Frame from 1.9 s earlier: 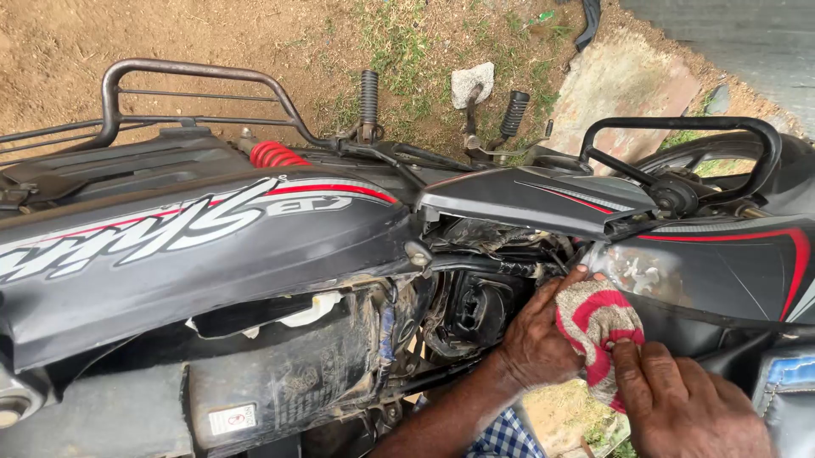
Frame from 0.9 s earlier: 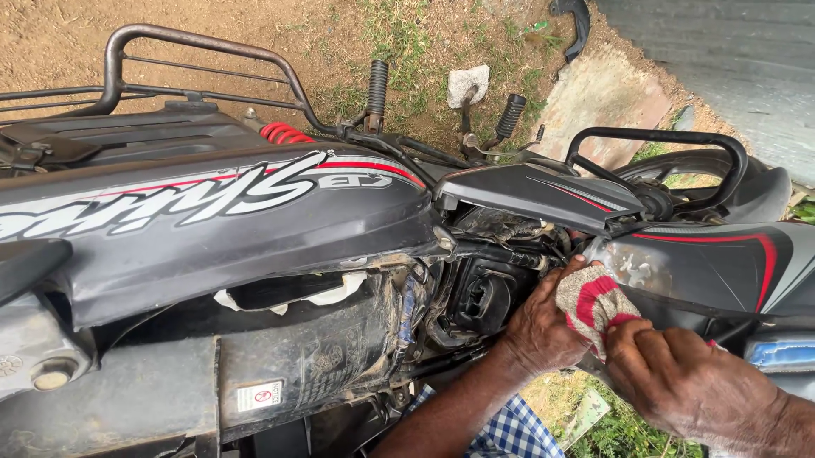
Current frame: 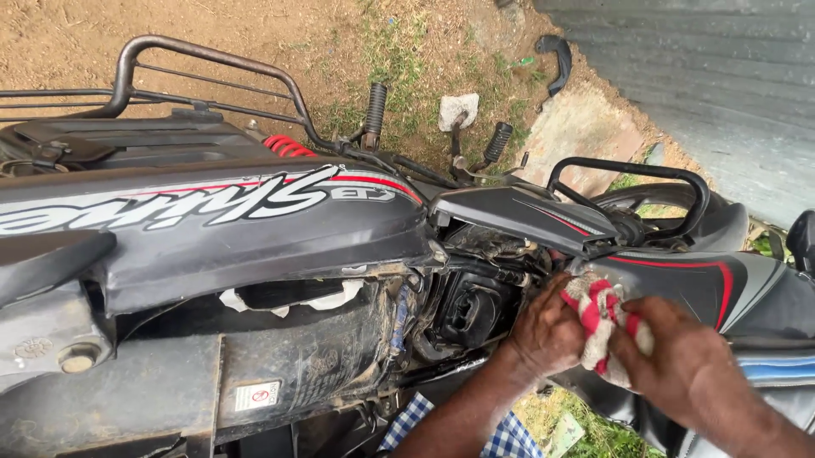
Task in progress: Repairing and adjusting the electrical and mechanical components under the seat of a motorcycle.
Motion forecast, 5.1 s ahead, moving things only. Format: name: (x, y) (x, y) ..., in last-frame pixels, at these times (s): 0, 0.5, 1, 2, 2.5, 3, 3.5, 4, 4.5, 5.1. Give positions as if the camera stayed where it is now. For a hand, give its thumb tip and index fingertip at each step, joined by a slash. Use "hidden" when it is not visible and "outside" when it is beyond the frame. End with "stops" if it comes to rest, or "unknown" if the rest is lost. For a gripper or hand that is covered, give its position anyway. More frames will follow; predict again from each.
red and white striped cloth: (604, 321) (602, 317) (571, 319) (582, 323) (596, 330) (590, 322) (583, 328) (595, 327) (594, 324) (595, 301)
left hand: (585, 326)/(584, 316) (610, 306)/(608, 283) (606, 322)/(590, 290) (595, 340)/(596, 300) (600, 337)/(598, 284) (591, 340)/(592, 293) (589, 325)/(588, 289) (591, 322)/(583, 285) (589, 323)/(575, 286) (576, 321)/(576, 307)
right hand: (623, 336)/(630, 313) (614, 311)/(619, 309) (620, 332)/(614, 301) (589, 349)/(603, 335) (589, 340)/(607, 311) (612, 325)/(636, 312) (609, 339)/(621, 325) (603, 340)/(615, 325) (610, 326)/(625, 309) (657, 358)/(625, 326)

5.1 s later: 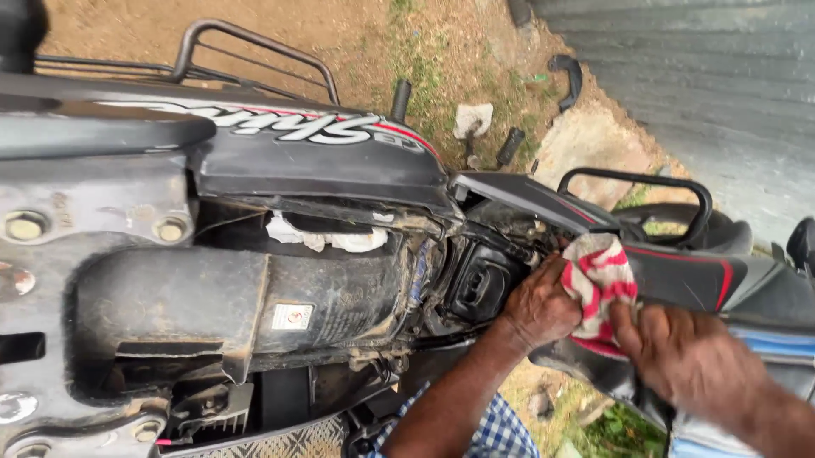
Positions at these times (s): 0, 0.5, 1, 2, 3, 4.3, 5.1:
red and white striped cloth: (599, 282) (598, 296) (595, 292) (607, 264) (551, 287) (588, 286) (595, 281)
left hand: (581, 302)/(581, 289) (593, 308)/(562, 287) (561, 288)/(572, 262) (451, 235)/(458, 178) (479, 195)/(462, 188) (546, 291)/(556, 264) (567, 284)/(576, 264)
right hand: (656, 335)/(627, 305) (619, 320)/(630, 303) (610, 304)/(624, 288) (615, 309)/(615, 298) (562, 327)/(570, 314) (619, 284)/(633, 273) (600, 296)/(606, 282)

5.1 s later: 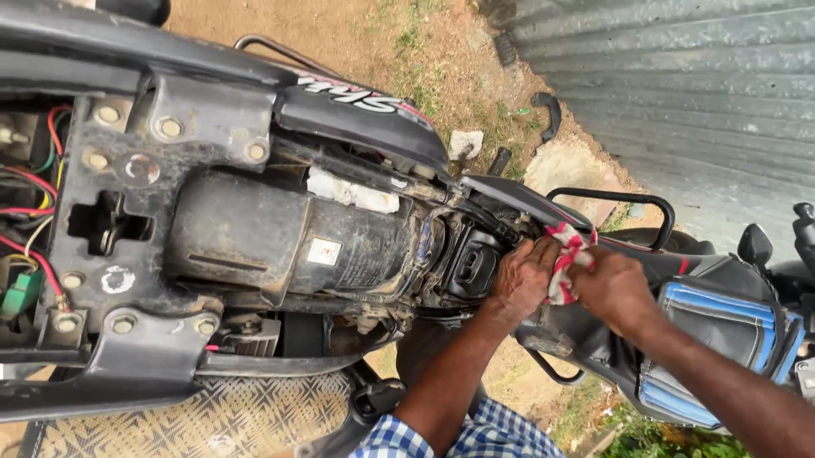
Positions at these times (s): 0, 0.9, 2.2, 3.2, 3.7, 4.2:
red and white striped cloth: (567, 258) (567, 265) (581, 261) (529, 329) outside hidden
left hand: (543, 263)/(551, 244) (550, 265)/(551, 253) (552, 263)/(550, 243) (515, 389)/(504, 387) outside unknown
right hand: (570, 268)/(576, 260) (578, 288)/(584, 251) (584, 271)/(587, 271) (556, 237)/(576, 208) unknown

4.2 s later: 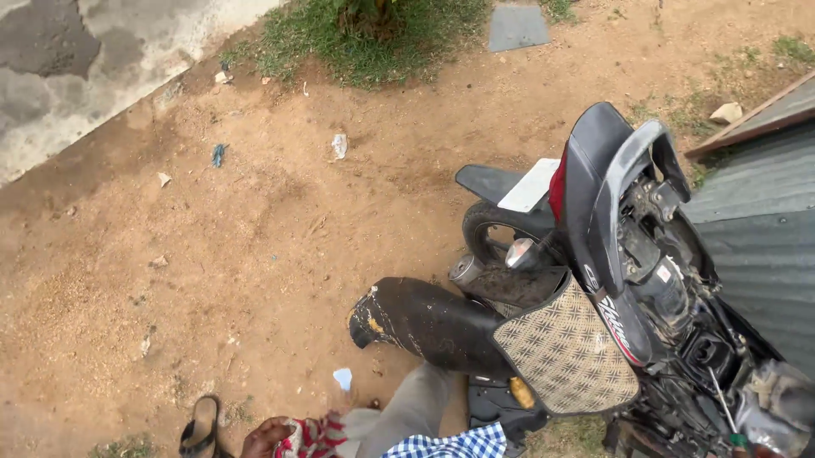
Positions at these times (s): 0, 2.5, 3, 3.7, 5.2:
red and white striped cloth: hidden hidden (793, 103) (797, 265) (802, 339)
green-handled screwdriver: (732, 426) outside (787, 132) outside hidden
right hand: (703, 430)/(700, 424) outside (792, 141)/(782, 163) outside outside

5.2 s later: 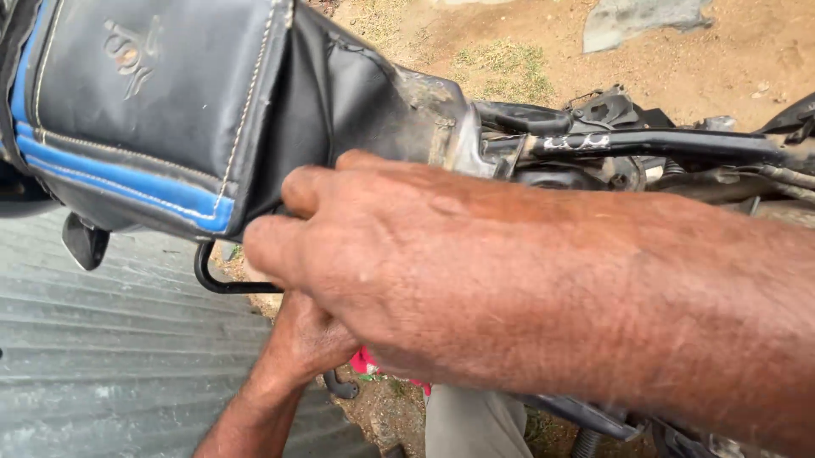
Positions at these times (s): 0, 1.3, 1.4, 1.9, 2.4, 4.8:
red and white striped cloth: (379, 366) (409, 375) hidden hidden hidden (398, 363)
left hand: (398, 295)/(386, 259) (418, 323)/(391, 244) (403, 326)/(382, 258) (386, 402)/(379, 345) (393, 337)/(399, 305) (392, 355)/(382, 359)
right hand: (359, 317)/(321, 277) (342, 410)/(341, 237) (350, 411)/(383, 258) (361, 395)/(326, 280) (421, 372)/(397, 307) unknown

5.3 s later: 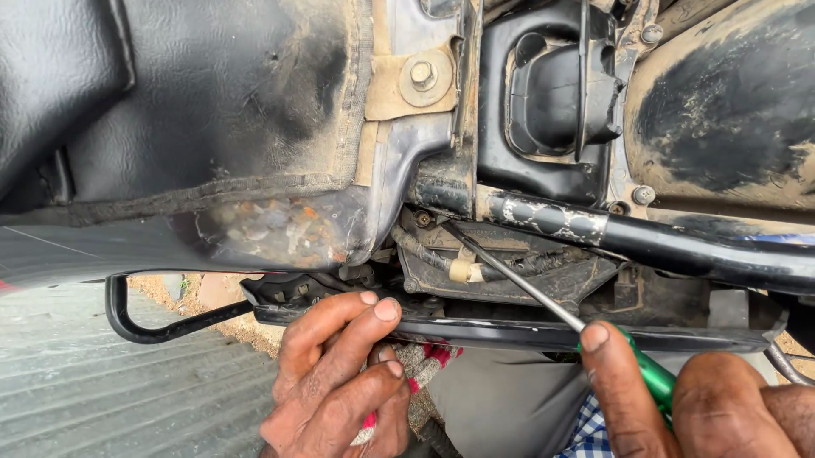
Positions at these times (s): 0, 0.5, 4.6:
green-handled screwdriver: hidden (614, 312) (526, 246)
left hand: (398, 342)/(391, 363) (437, 350)/(411, 365) (437, 321)/(399, 301)

